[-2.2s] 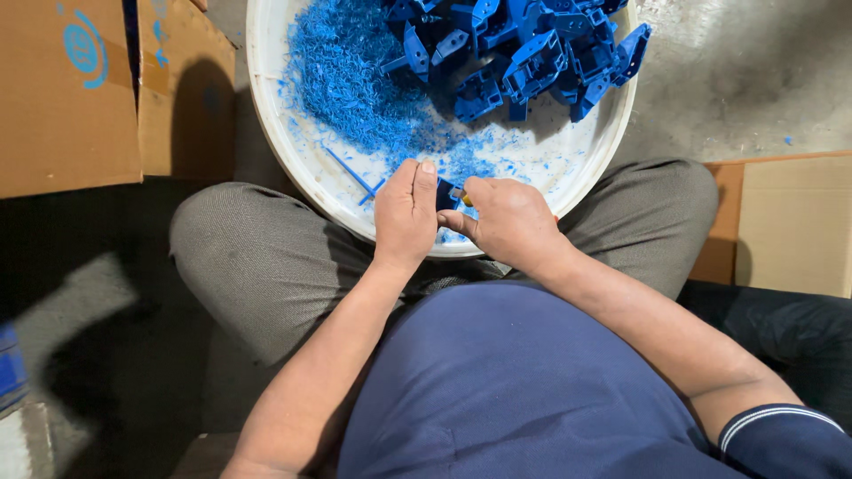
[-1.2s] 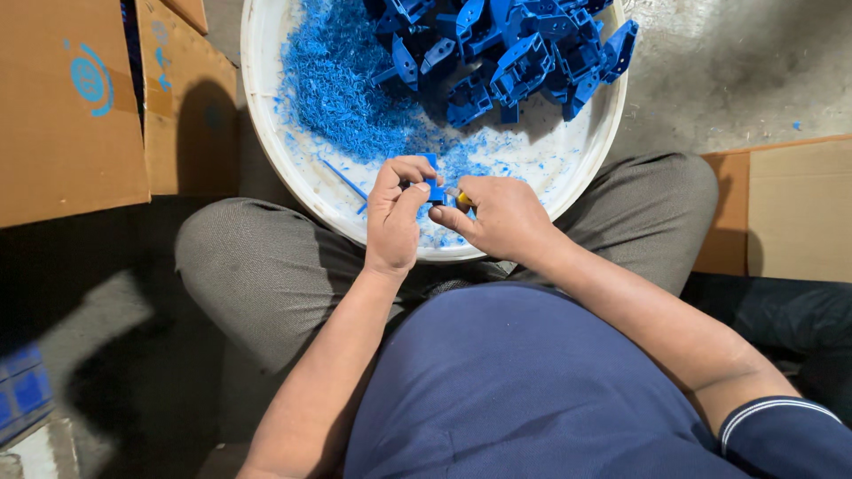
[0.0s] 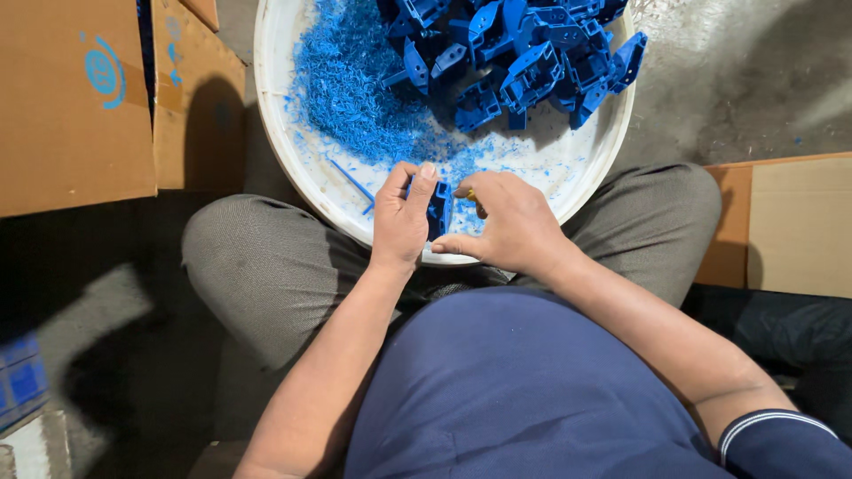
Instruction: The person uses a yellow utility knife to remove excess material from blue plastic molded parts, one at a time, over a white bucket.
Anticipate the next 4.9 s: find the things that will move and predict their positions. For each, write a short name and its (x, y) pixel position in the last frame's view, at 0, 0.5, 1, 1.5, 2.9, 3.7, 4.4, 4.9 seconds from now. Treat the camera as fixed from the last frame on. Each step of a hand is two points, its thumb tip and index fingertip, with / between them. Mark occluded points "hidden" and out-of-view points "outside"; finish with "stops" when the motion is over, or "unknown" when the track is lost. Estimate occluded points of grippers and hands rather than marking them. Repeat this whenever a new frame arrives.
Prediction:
blue plastic molded part: (438, 209) (439, 206) (440, 203) (439, 205) (432, 201) (427, 193) (430, 199) (444, 210)
yellow utility knife: (473, 196) (467, 204) (466, 206) (465, 199) (463, 223) (465, 208) hidden hidden
left hand: (429, 171)/(432, 189) (434, 171)/(435, 191) (433, 170)/(434, 189) (428, 164)/(432, 187) (412, 163)/(421, 181) (392, 169)/(407, 177) (409, 163)/(417, 174) (432, 170)/(431, 187)
right hand: (438, 247)/(464, 194) (434, 247)/(468, 206) (437, 240)/(472, 212) (438, 246)/(466, 203) (436, 239)/(473, 229) (436, 218)/(469, 219) (473, 184)/(474, 187) (455, 181)/(468, 179)

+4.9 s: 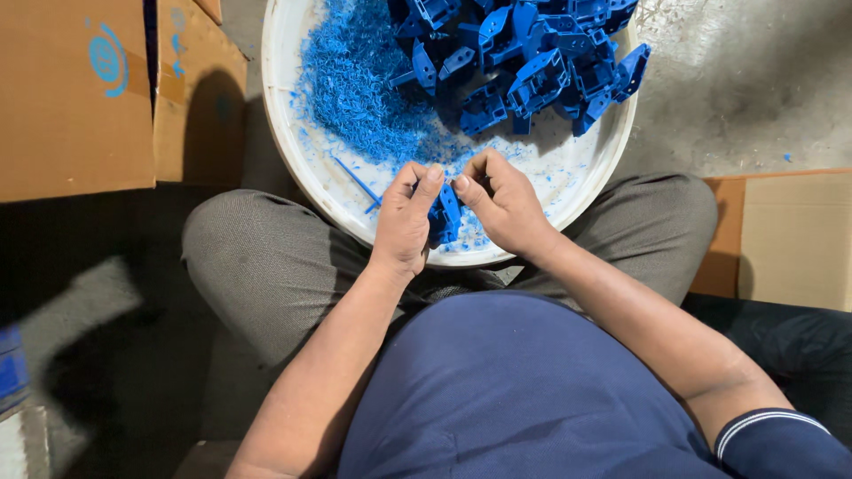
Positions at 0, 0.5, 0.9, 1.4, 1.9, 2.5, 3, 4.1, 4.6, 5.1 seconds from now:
blue plastic molded part: (445, 213) (438, 207) (436, 205) (438, 206) (440, 208) (438, 210) (442, 219) (461, 227) (469, 192) (436, 164)
yellow utility knife: hidden hidden (470, 209) (469, 210) (467, 214) (465, 215) (467, 232) (506, 189) (499, 188) (493, 171)
left hand: (435, 173)/(433, 190) (427, 164)/(424, 190) (421, 160)/(421, 184) (423, 163)/(422, 186) (428, 164)/(425, 189) (430, 166)/(426, 192) (438, 172)/(433, 194) (472, 184)/(465, 195) (471, 156)/(460, 159) (397, 130)/(428, 145)
right hand: (457, 184)/(469, 184) (461, 236)/(470, 228) (442, 237)/(461, 206) (442, 236)/(464, 210) (446, 236)/(461, 209) (442, 246)/(461, 215) (448, 248)/(479, 232) (480, 212)/(480, 197) (480, 203)/(481, 172) (476, 160)/(460, 142)

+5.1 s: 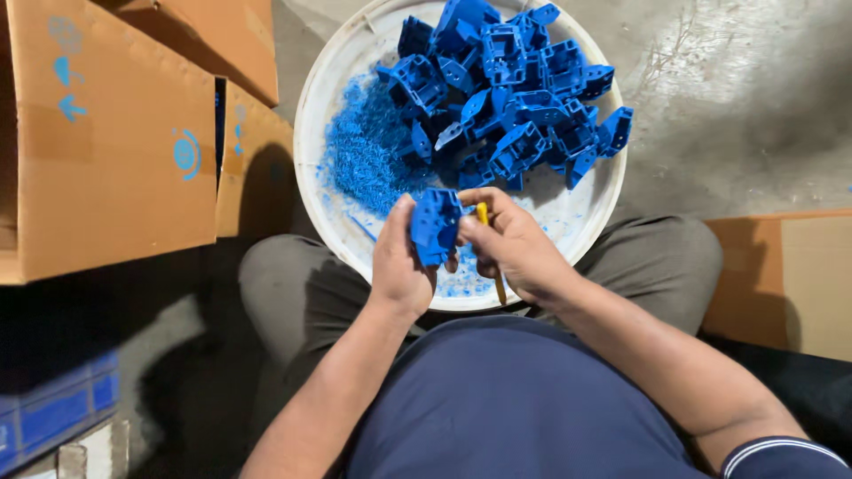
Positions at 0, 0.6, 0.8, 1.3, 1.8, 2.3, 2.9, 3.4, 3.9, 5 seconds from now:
blue plastic molded part: (435, 226) (414, 231) (422, 241) (423, 240) (427, 239) (425, 237) (431, 240) (430, 236) (435, 243) (436, 246)
yellow utility knife: (486, 229) (484, 254) (465, 255) (468, 261) (466, 255) (468, 255) (463, 259) (470, 262) (468, 259) (468, 269)
left hand: (400, 201)/(429, 210) (400, 211)/(395, 221) (408, 215)/(403, 225) (405, 214)/(401, 226) (409, 214)/(404, 227) (407, 212)/(402, 226) (408, 206)/(408, 226) (407, 204)/(407, 222) (413, 208)/(412, 226) (416, 216)/(414, 229)
right hand: (467, 221)/(457, 205) (490, 275)/(475, 254) (479, 274)/(467, 261) (473, 281)/(462, 264) (477, 275)/(471, 256) (477, 277)/(475, 258) (473, 280)/(475, 264) (478, 282)/(476, 262) (474, 280)/(476, 260) (481, 284)/(487, 286)

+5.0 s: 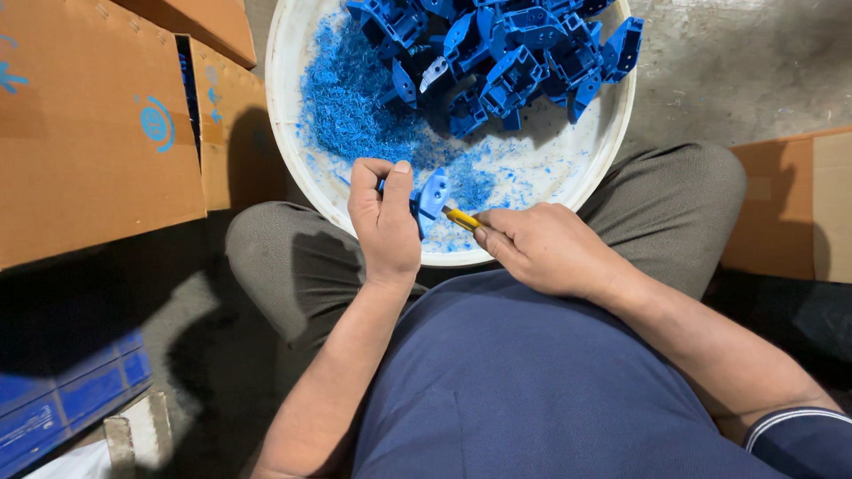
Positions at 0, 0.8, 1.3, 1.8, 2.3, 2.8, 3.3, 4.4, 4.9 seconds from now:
yellow utility knife: (465, 220) (465, 219) (462, 222) (466, 219) (469, 220) (466, 219) (467, 222) (462, 215) (453, 233)
right hand: (479, 234)/(487, 236) (479, 232)/(488, 236) (476, 242)/(474, 226) (477, 237)/(482, 229) (481, 236)/(485, 231) (479, 234)/(487, 236) (476, 241)/(480, 233) (476, 233)/(477, 220) (469, 249)/(461, 235)

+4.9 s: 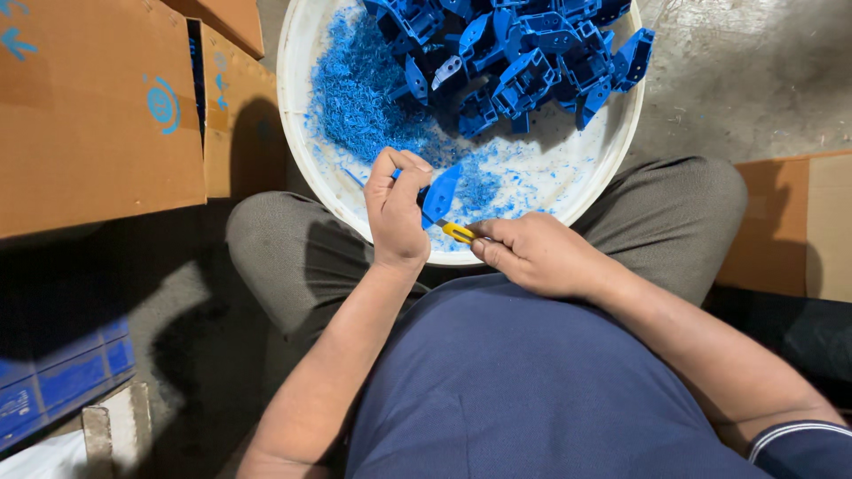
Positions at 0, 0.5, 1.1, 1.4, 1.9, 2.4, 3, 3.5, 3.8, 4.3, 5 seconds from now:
blue plastic molded part: (434, 193) (431, 193) (464, 176) (475, 175) (440, 188) (450, 214) (454, 219) (453, 212) (455, 211) (457, 212) (453, 219)
yellow utility knife: (461, 233) (466, 231) (496, 161) (508, 157) (500, 194) (483, 227) (479, 228) (478, 218) (479, 219) (481, 213) (493, 221)
left hand: (421, 170)/(417, 179) (419, 170)/(412, 178) (463, 162)/(459, 152) (483, 207)/(469, 151) (462, 216)/(445, 155) (477, 256)/(469, 196) (479, 258)/(475, 206) (491, 235)/(472, 196) (494, 235)/(472, 196) (503, 224)/(465, 192) (489, 246)/(467, 196)
right hand: (477, 249)/(468, 235) (483, 249)/(481, 235) (477, 184)/(474, 182) (493, 176)/(489, 157) (512, 198)/(497, 186) (497, 233)/(490, 217) (492, 238)/(491, 220) (495, 230)/(488, 210) (496, 230)/(488, 213) (499, 227)/(486, 202) (500, 230)/(498, 218)

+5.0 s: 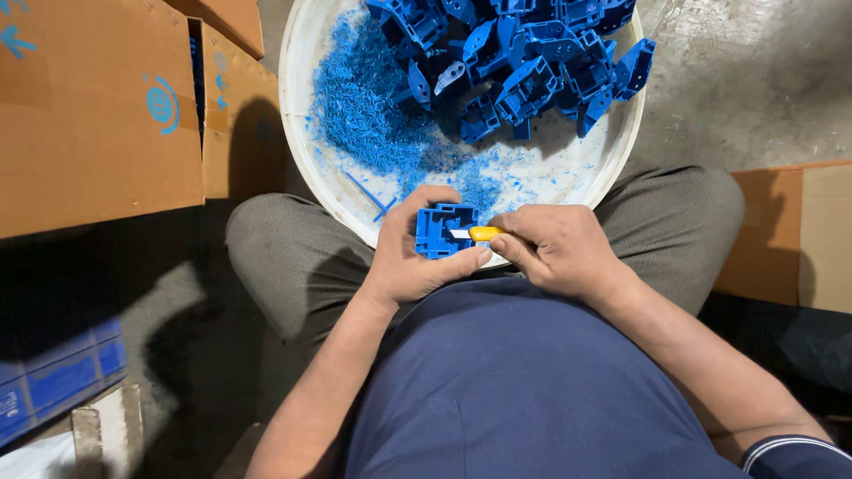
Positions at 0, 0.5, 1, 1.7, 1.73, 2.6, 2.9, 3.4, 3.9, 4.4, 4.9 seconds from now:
blue plastic molded part: (446, 230) (450, 231) (450, 231) (452, 228) (451, 228) (455, 235) (455, 235) (456, 234) (455, 222) stops
left hand: (482, 259)/(461, 207) (483, 261)/(467, 209) (485, 256)/(466, 207) (475, 238)/(456, 197) (474, 238)/(456, 198) (473, 243)/(464, 207) (472, 243)/(464, 207) (479, 245)/(465, 210) (502, 234)/(461, 199) (505, 239)/(465, 199) (500, 230)/(465, 200)
right hand: (493, 242)/(492, 230) (492, 245)/(493, 232) (491, 243)/(492, 230) (500, 229)/(501, 232) (499, 230)/(501, 232) (494, 234)/(498, 235) (492, 234)/(497, 235) (491, 240)/(486, 222) (498, 222)/(491, 212) (494, 224)/(491, 228) (491, 227)/(496, 242)

